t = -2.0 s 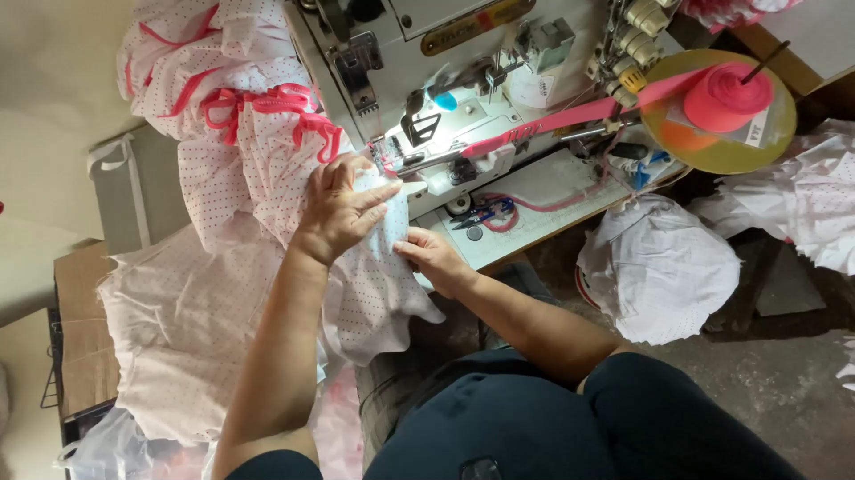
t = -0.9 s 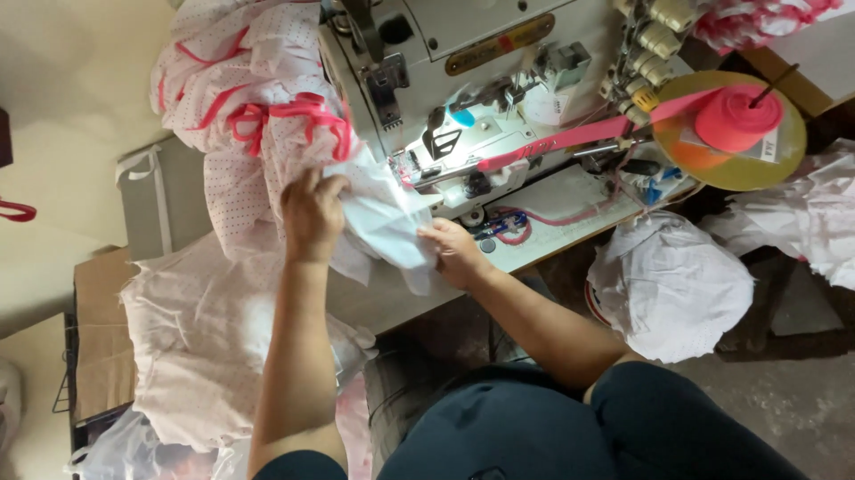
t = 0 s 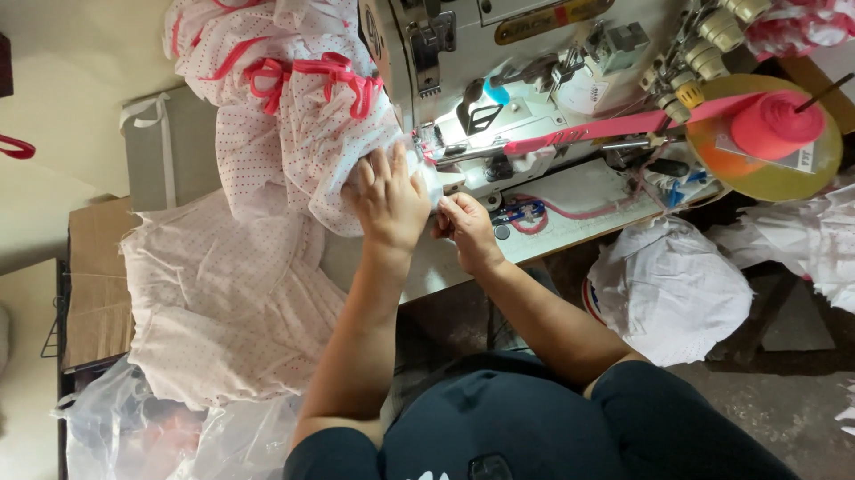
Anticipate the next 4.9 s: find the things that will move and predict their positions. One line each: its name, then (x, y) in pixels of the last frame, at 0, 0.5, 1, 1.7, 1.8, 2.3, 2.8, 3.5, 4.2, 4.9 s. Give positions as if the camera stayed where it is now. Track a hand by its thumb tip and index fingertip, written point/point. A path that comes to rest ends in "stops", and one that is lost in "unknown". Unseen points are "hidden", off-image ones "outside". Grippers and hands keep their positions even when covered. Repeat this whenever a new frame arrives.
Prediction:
white pink-dotted fabric piece: (341, 153) (337, 125) (339, 157) stops
white pink-dotted fabric piece: (224, 304) (224, 304) (232, 295) (215, 300) (210, 307) (222, 303) (212, 305) (468, 397) (411, 311) (413, 298)
left hand: (416, 175)/(398, 148) (368, 148)/(363, 118) (288, 352)/(284, 355) (239, 380)/(239, 381) (250, 390)/(249, 388) (266, 398)/(257, 395) (235, 385)/(247, 372) (384, 426)/(434, 392) (359, 240)/(354, 211) (442, 214)/(435, 176)
right hand: (441, 197)/(441, 213) (453, 220)/(454, 228) (330, 291)/(322, 293) (282, 344)/(241, 348) (275, 321)/(271, 327) (287, 343)/(265, 357) (240, 377)/(262, 365) (465, 291)/(450, 297) (424, 192)/(415, 176) (431, 230)/(427, 228)

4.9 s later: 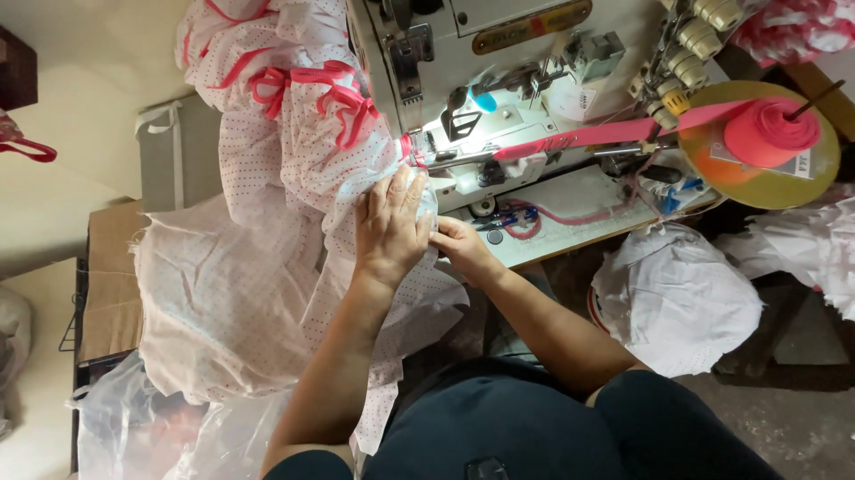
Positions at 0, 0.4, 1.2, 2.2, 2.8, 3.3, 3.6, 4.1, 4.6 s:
white pink-dotted fabric piece: (398, 293) (405, 284) (414, 248) (383, 231) (361, 185) (356, 187) (374, 192) (366, 180) (368, 182)
left hand: (428, 213)/(422, 176) (413, 177)/(401, 157) (380, 268)/(389, 267) (401, 168)/(376, 136) (424, 207)/(430, 182) (427, 203)/(417, 170) (421, 203)/(425, 185) (410, 230)/(422, 210) (386, 246)/(398, 241)
right hand: (420, 229)/(416, 226) (418, 232)/(423, 230) (446, 200)/(443, 203) (427, 209)/(423, 216) (415, 215)/(412, 221) (420, 229)/(419, 231) (418, 240)/(418, 244) (430, 223)/(431, 234) (452, 205)/(453, 217)

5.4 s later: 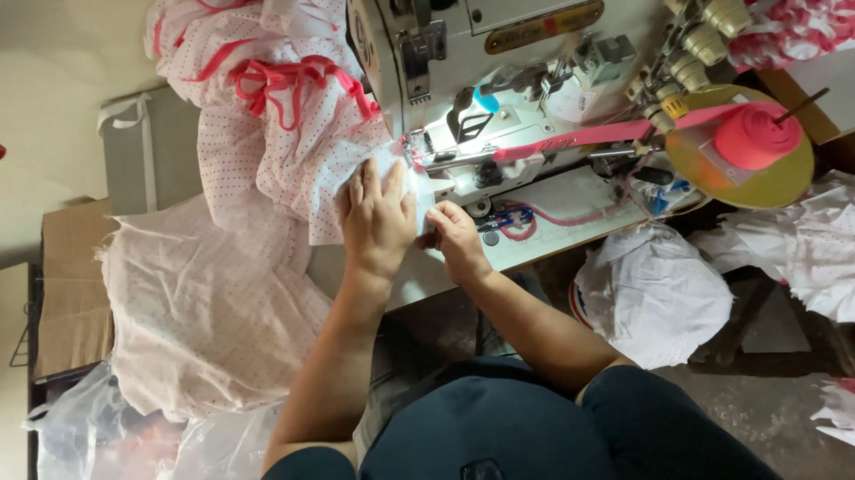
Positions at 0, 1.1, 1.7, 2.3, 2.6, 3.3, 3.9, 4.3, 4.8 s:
white pink-dotted fabric piece: (334, 163) (294, 164) stops
white pink-dotted fabric piece: (207, 313) (188, 314) (172, 334) (301, 463) (397, 367) (419, 311) (422, 309) (412, 295) (422, 251)
left hand: (408, 192)/(398, 162) (282, 350)/(277, 353) (260, 363)/(256, 340) (230, 458)/(263, 416) (342, 247)/(353, 215) (429, 217)/(422, 183) (414, 208)/(426, 192) (408, 206)/(418, 186) (397, 285)/(405, 266)
right hand: (427, 209)/(424, 218) (327, 292)/(314, 287) (282, 314)/(239, 317) (437, 375)/(418, 386) (428, 192)/(424, 206) (423, 222)/(414, 227) (411, 209)/(417, 218) (417, 228)/(421, 237) (443, 214)/(444, 223)

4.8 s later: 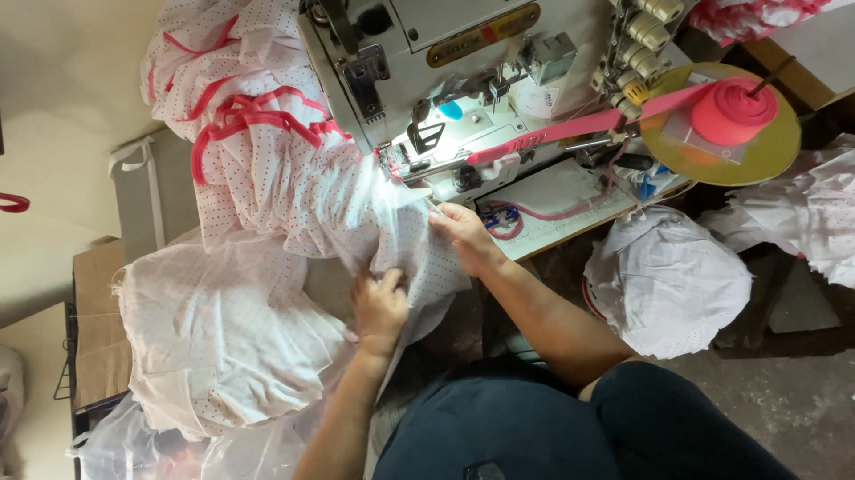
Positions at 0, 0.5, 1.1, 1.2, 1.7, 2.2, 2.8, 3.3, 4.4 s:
white pink-dotted fabric piece: (394, 253) (370, 249) (368, 252) (366, 253) (343, 214) (335, 214) (350, 209) (360, 213) (319, 171)
left hand: (392, 290)/(398, 270) (386, 217)/(388, 197) (379, 187)/(358, 163) (377, 180)/(353, 157) (387, 220)/(394, 197) (398, 204)/(392, 189) (391, 248)/(391, 232) (367, 255)/(380, 250) (380, 183)/(367, 158)
right hand: (429, 216)/(431, 225) (403, 218)/(405, 223) (403, 225)/(404, 236) (402, 226)/(400, 237) (400, 226)/(397, 228) (396, 237)/(390, 241) (408, 235)/(413, 247) (433, 216)/(436, 224) (421, 233)/(420, 244)

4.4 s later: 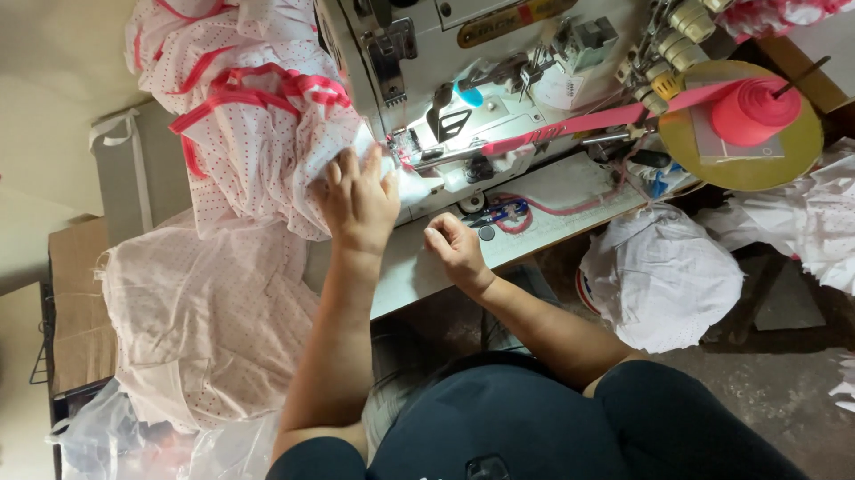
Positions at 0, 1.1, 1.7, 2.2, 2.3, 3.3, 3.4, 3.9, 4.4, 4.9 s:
white pink-dotted fabric piece: (230, 153) (130, 106) (166, 132) stops
white pink-dotted fabric piece: (327, 160) (266, 153) (254, 190) stops
white pink-dotted fabric piece: (207, 320) (207, 320) (157, 363) (196, 413) outside (365, 320) (371, 320) (392, 309) (393, 308) (406, 289)
heap of pink-trimmed dotted garments: (211, 43) (209, 64) (221, 50) (233, 37) stops
left hand: (387, 174)/(374, 147) (149, 174)/(137, 132) (276, 372)/(269, 368) (184, 377)/(195, 351) (189, 429)/(218, 398) (412, 228)/(406, 194) (415, 221)/(407, 188) (406, 218)/(413, 203) (396, 206)/(404, 192) (396, 269)/(400, 255)
right hand: (429, 228)/(427, 239) (412, 252)/(416, 254) (297, 330)/(269, 321) (295, 300)/(278, 291) (356, 314)/(340, 297) (412, 247)/(405, 252) (416, 241)/(409, 246) (413, 223)/(412, 230) (410, 229)/(410, 237) (427, 233)/(424, 244)

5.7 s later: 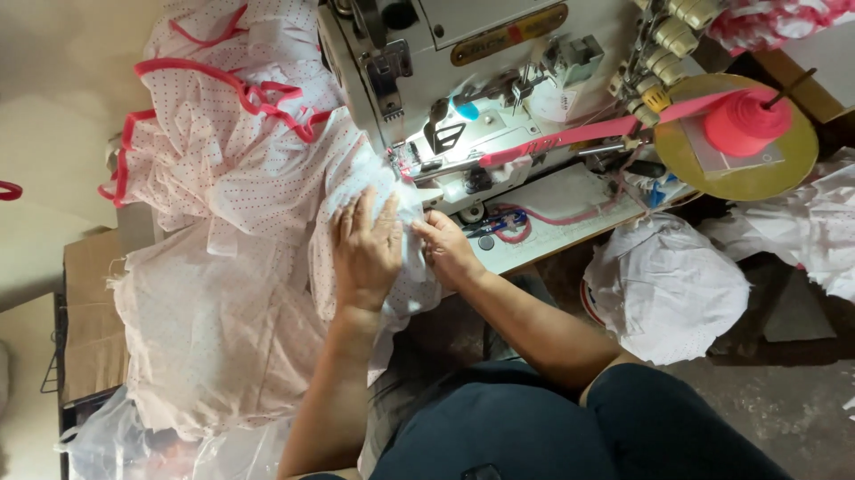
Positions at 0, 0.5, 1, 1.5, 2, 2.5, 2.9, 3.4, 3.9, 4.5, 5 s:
white pink-dotted fabric piece: (371, 247) (370, 243) (379, 242) (375, 235) (375, 231) (377, 230) (377, 235) (379, 226) (384, 229) (387, 224) (374, 199)
left hand: (398, 221)/(397, 196) (396, 195)/(378, 165) (376, 171)/(364, 159) (411, 214)/(406, 188) (411, 213)/(413, 195) (413, 217)/(418, 203) (412, 223)/(424, 202) (417, 249)/(432, 228) (408, 225)/(410, 203) (405, 297)/(409, 284) (358, 214)/(362, 199)
right hand: (411, 220)/(412, 222) (421, 228)/(419, 241) (410, 223)/(404, 228) (416, 233)/(412, 241) (414, 226)/(407, 236) (417, 217)/(407, 228) (418, 252)/(415, 252) (418, 252)/(406, 249) (419, 236)/(417, 244) (429, 232)/(428, 243) (423, 227)/(422, 229)

